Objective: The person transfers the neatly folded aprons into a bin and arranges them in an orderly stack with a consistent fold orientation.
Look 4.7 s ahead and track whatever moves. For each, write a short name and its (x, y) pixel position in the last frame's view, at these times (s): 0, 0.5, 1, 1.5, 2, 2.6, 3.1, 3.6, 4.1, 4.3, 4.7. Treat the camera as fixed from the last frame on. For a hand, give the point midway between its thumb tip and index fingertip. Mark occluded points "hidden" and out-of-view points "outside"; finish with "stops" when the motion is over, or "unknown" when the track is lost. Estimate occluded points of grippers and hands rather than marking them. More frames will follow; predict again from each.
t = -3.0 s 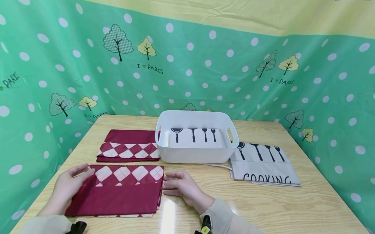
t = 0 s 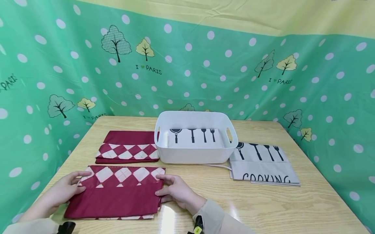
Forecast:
maroon diamond-pattern apron: (118, 191) (121, 189) (122, 186) (122, 183) (123, 180) (124, 177) (126, 173) (130, 169) (136, 165) (138, 164) (144, 162)
right hand: (152, 186) (154, 186) (156, 185) (158, 182) (159, 180) (161, 176) (164, 173) (170, 167) (178, 161) (180, 159) (184, 156)

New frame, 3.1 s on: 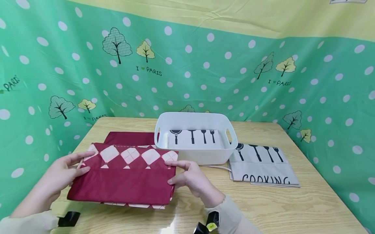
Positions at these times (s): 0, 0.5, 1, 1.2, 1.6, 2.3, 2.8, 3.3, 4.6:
maroon diamond-pattern apron: (126, 174) (130, 169) (136, 166) (138, 164) (144, 162) (154, 157) (162, 153) (169, 150) (181, 142)
left hand: (90, 161) (94, 158) (99, 154) (100, 154) (102, 154) (111, 149) (120, 145) (127, 142) (139, 132)
right hand: (164, 174) (170, 168) (177, 161) (180, 160) (184, 156) (195, 151) (202, 146) (209, 143) (218, 136)

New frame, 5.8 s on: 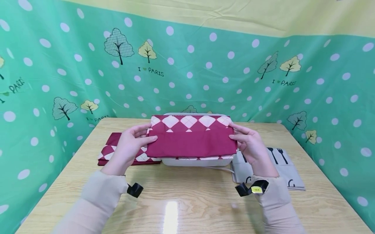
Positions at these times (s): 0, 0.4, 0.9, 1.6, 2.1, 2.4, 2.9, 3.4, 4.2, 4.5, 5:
maroon diamond-pattern apron: (192, 136) (192, 134) (195, 132) (196, 130) (198, 130) (198, 130) (197, 131) (196, 132) (195, 143) stops
left hand: (150, 130) (152, 128) (154, 126) (157, 124) stops

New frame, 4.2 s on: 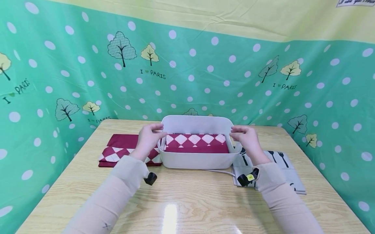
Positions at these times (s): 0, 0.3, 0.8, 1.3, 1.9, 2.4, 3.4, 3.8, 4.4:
left hand: (161, 128) (161, 128) (161, 126) (161, 126) (166, 129) (172, 134) (185, 148) (191, 153) (195, 158)
right hand: (231, 130) (230, 129) (232, 127) (234, 127) (237, 129) (242, 134) (248, 145) (250, 146) (252, 151)

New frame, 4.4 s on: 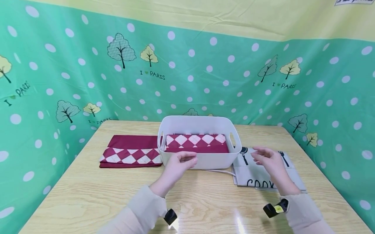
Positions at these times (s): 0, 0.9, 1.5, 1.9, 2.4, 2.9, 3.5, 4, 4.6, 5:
left hand: (194, 158) (198, 163) (204, 165) (208, 165) (211, 166) (214, 166) (216, 166) (218, 169) (222, 172) (225, 172)
right hand: (252, 150) (262, 155) (273, 157) (278, 158) (283, 158) (288, 159) (294, 161) (291, 164) (288, 170) (289, 172)

